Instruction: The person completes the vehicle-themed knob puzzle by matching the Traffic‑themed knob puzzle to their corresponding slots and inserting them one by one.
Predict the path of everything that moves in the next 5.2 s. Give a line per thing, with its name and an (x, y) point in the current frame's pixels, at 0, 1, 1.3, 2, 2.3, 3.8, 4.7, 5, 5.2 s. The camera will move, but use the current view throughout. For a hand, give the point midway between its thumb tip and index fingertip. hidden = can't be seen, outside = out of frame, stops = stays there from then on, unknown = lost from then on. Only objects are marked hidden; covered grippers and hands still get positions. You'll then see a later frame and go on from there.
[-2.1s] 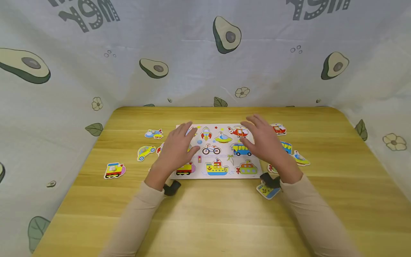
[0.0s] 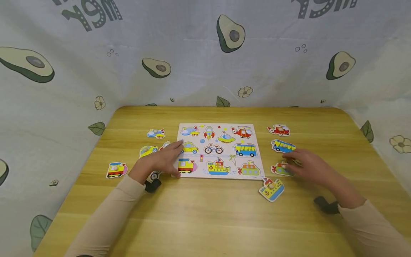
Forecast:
red helicopter puzzle piece: (279, 130) (279, 131) (278, 131) (278, 131) (278, 131) (247, 130) (244, 132) stops
right hand: (292, 164) (291, 131) (289, 131) (290, 131) (290, 130) (260, 129) (257, 130) stops

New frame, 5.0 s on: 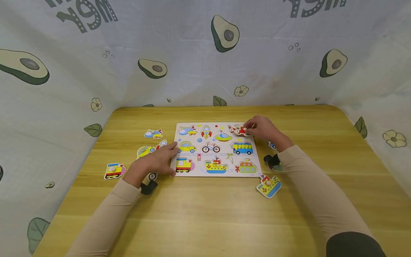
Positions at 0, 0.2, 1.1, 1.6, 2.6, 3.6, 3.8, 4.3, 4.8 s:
right hand: (253, 130) (251, 129) (247, 130) (248, 131) (261, 129) (288, 146) (288, 146) (284, 141) (276, 141)

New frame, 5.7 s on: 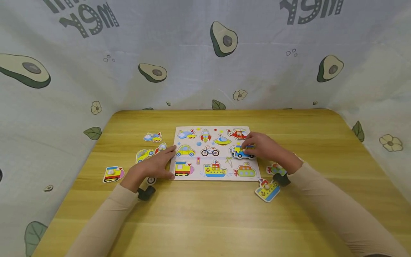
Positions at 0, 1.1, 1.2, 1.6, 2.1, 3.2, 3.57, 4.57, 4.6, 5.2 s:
yellow and blue UFO puzzle piece: (297, 160) (297, 160) (297, 160) (297, 160) (297, 160) (295, 160) (295, 160) (278, 145) (276, 145) (245, 135)
right hand: (251, 153) (248, 153) (248, 152) (251, 149) (289, 159) (305, 160) (305, 160) (289, 146) (287, 145) (256, 134)

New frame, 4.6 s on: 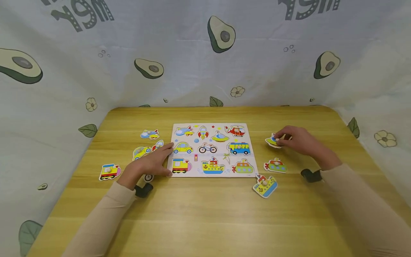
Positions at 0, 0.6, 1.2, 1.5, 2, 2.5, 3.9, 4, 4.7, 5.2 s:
yellow and blue UFO puzzle piece: (274, 141) (242, 132) (229, 132) (221, 134) stops
right hand: (285, 142) (254, 132) (238, 131) (230, 133) (227, 137) (227, 137) (251, 140) (260, 144) (290, 163) (285, 167)

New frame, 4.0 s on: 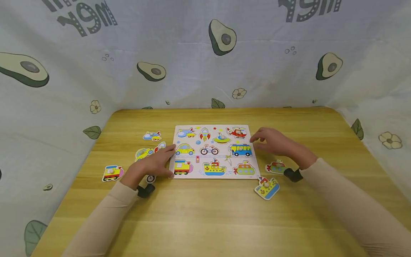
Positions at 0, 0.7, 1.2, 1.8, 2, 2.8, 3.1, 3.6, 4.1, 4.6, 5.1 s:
green submarine puzzle piece: (277, 168) (277, 168) (276, 168) (276, 168) (276, 168) (262, 162) (249, 166) (244, 168) stops
right hand: (261, 146) (291, 165) (287, 168) (287, 169) (287, 168) (271, 163) (260, 167) (253, 168) (253, 170) (253, 170) (271, 173)

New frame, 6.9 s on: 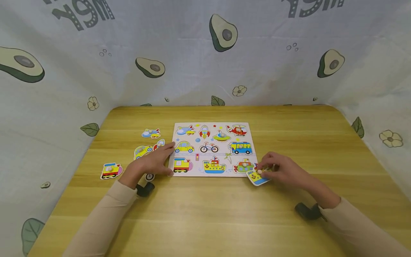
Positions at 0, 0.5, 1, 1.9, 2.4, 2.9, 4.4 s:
yellow and blue ship puzzle piece: (259, 175) (233, 163) (217, 165) stops
right hand: (267, 175) (241, 163) (225, 165) (221, 167) (222, 167) (242, 163) (262, 167)

